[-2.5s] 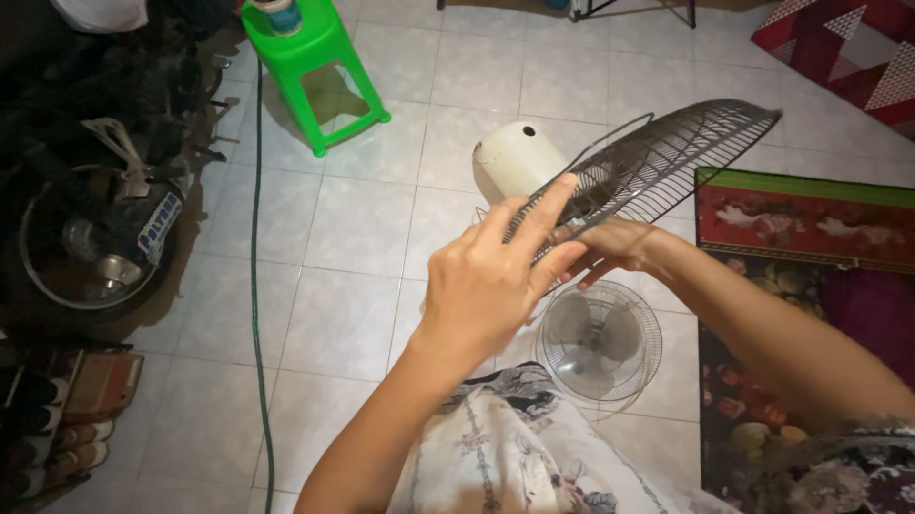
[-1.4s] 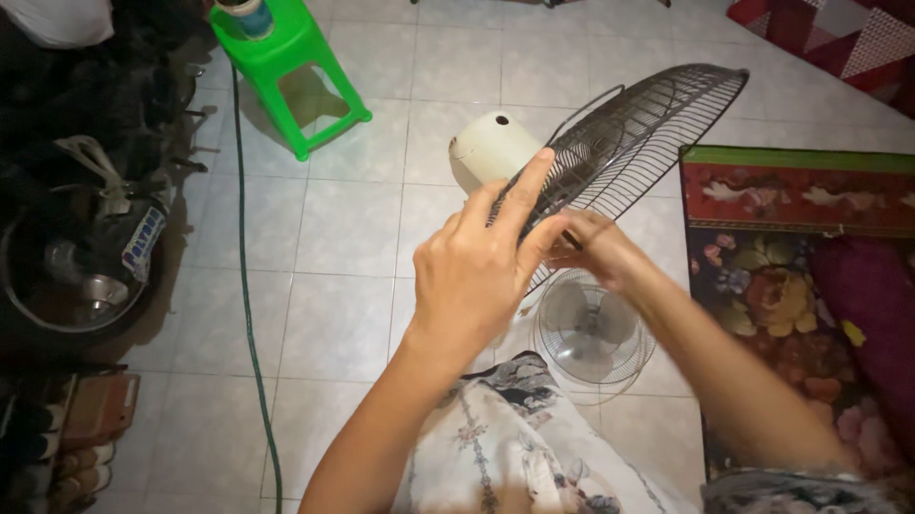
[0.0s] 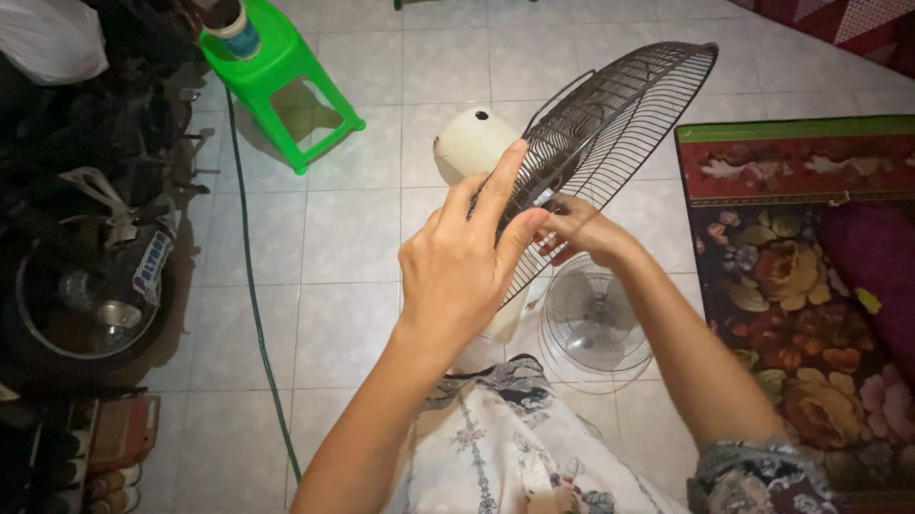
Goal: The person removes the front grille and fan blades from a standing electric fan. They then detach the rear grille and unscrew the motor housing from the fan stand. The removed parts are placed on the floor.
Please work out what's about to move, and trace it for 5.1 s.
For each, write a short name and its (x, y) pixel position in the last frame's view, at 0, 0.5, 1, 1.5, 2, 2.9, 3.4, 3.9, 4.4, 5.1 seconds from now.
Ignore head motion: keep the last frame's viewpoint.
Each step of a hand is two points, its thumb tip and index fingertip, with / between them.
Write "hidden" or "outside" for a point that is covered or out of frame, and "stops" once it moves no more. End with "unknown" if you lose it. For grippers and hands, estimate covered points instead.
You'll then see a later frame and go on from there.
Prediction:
right hand: (533, 213)/(533, 220) (534, 222)/(532, 232) (541, 222)/(532, 223) (536, 232)/(559, 212) (537, 213)/(540, 222) (528, 224)/(530, 243) (535, 232)/(548, 242) (532, 234)/(549, 227) (531, 211)/(525, 238) (541, 227)/(553, 222)

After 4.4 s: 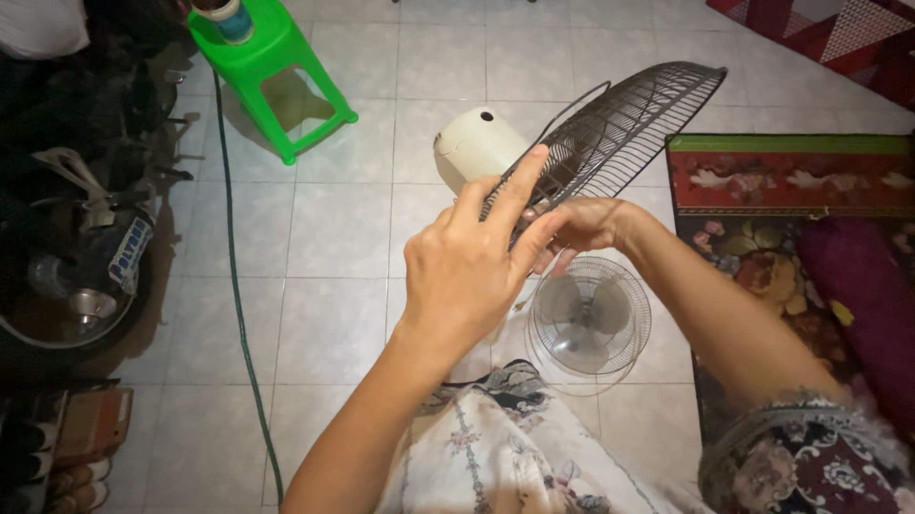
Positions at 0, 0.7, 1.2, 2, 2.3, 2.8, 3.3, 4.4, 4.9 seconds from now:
black wire rear fan grille: (592, 163) (590, 164) (590, 182) (600, 180) (598, 174) (579, 181) (587, 175) stops
left hand: (564, 224)/(541, 151) (566, 218)/(544, 150) (552, 232)/(534, 162) (564, 251)/(547, 176) (564, 253)/(547, 180) (537, 229)/(521, 161) (545, 230)/(525, 162) (555, 226)/(536, 158) (559, 227)/(539, 160)
right hand: (529, 213)/(522, 240) (538, 229)/(549, 224) (539, 218)/(524, 257) (545, 213)/(522, 237) (527, 227)/(518, 235) (546, 213)/(534, 225) (525, 225)/(537, 221) (555, 212)/(547, 231) (529, 234)/(559, 212)

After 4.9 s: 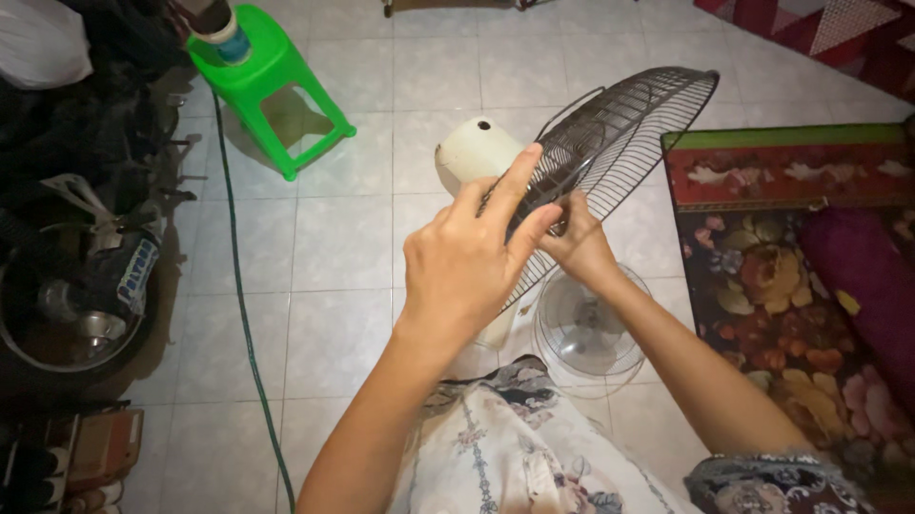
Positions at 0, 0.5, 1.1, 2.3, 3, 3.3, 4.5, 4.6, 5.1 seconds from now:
black wire rear fan grille: (583, 168) (584, 174) (585, 176) (575, 180) (568, 183) (569, 182) (563, 191) stops
right hand: (528, 230)/(558, 208) (528, 228)/(536, 226) (528, 235)/(530, 244) (519, 227)/(550, 210) (540, 208)/(544, 217) (521, 235)/(536, 206) (520, 241)/(534, 210) (512, 254)/(549, 205) (513, 234)/(536, 211)

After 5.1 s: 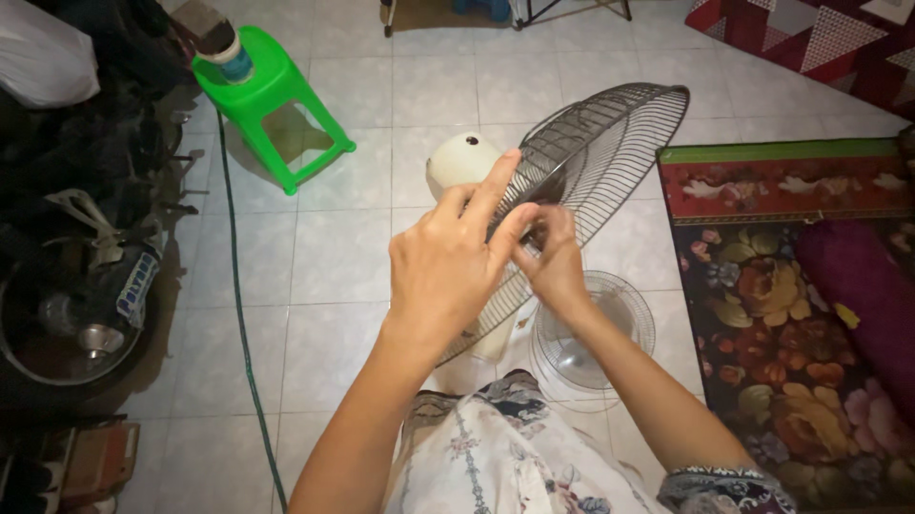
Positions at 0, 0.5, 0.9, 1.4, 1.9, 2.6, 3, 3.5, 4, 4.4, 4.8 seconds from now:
black wire rear fan grille: (548, 194) (549, 189) (551, 190) (551, 192) (546, 192) (544, 193) (544, 194) (538, 195) (509, 203) (481, 208) (481, 208)
white plastic lock nut: hidden hidden hidden (534, 232) (538, 228) (534, 227) (530, 235) (555, 253) (538, 263) (522, 258) (575, 282)
left hand: (532, 210)/(511, 149) (530, 214)/(511, 151) (528, 213)/(511, 151) (530, 212)/(510, 152) (526, 210)/(506, 150) (524, 210)/(506, 151) (527, 210)/(506, 150) (524, 210)/(506, 151) (497, 219)/(458, 141) (459, 247)/(415, 186) (544, 323)/(545, 304)
right hand: (508, 238)/(530, 215) (526, 219)/(532, 220) (509, 242)/(530, 209) (544, 215)/(536, 225) (515, 226)/(537, 217) (524, 227)/(554, 208) (545, 221)/(528, 223) (574, 243)/(562, 242) (551, 253)/(528, 262) (534, 253)/(510, 260) (580, 291)/(561, 304)

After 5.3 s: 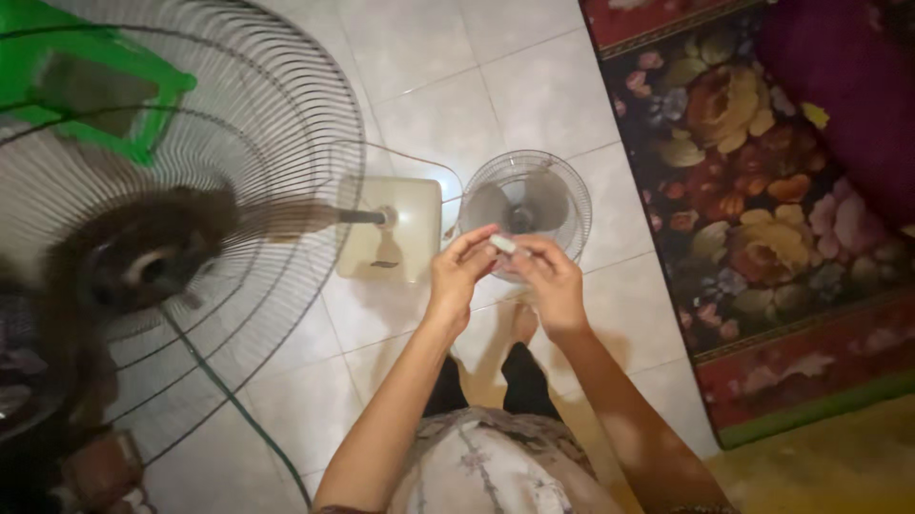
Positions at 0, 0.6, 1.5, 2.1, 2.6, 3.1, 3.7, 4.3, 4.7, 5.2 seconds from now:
black wire rear fan grille: (154, 250) (154, 250) (154, 250) (154, 250) (154, 250) (154, 250) (154, 250) (278, 239) (260, 296) (279, 263)
white plastic lock nut: (502, 246) (560, 169) (519, 220) stops
left hand: (492, 251)/(493, 230) (513, 265)/(516, 257) (493, 297)/(495, 293) (496, 300)/(499, 296) (505, 283)/(507, 278) (480, 242)/(484, 234) (307, 405)/(288, 377) outside outside outside
right hand: (519, 259)/(515, 245) (528, 273)/(533, 263) (516, 272)/(519, 271) (513, 276)/(516, 270) (514, 278)/(512, 276) (492, 228)/(488, 228) (330, 302)/(319, 299) (388, 217)/(385, 212) (411, 196)/(425, 192) (409, 191)/(401, 200)

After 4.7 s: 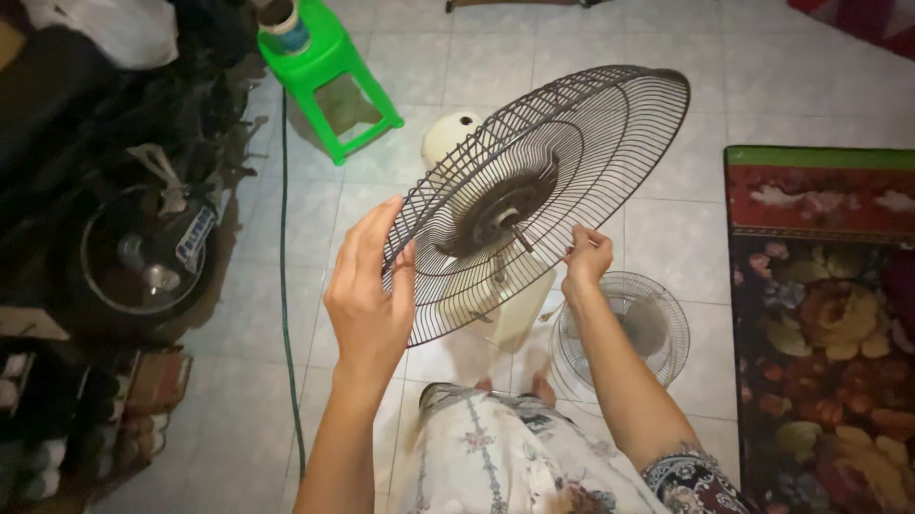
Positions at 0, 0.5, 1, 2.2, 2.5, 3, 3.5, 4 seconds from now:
black wire rear fan grille: (518, 204) (523, 200) (527, 201) (634, 284) (642, 306) (637, 350) (608, 344) (595, 344)
left hand: (404, 248)/(391, 198) (406, 247)/(406, 191) (409, 246)/(413, 191) (517, 297)/(529, 254) (571, 273)/(573, 239) (554, 290)/(549, 279) (536, 370)/(526, 362) (528, 379)/(518, 368)
right hand: (576, 229)/(583, 233) (569, 231)/(555, 238) (570, 237)/(557, 245) (639, 313)/(629, 312) (663, 371)/(663, 366) (704, 449)/(683, 445) (635, 407)/(632, 406) (618, 410)/(619, 409)

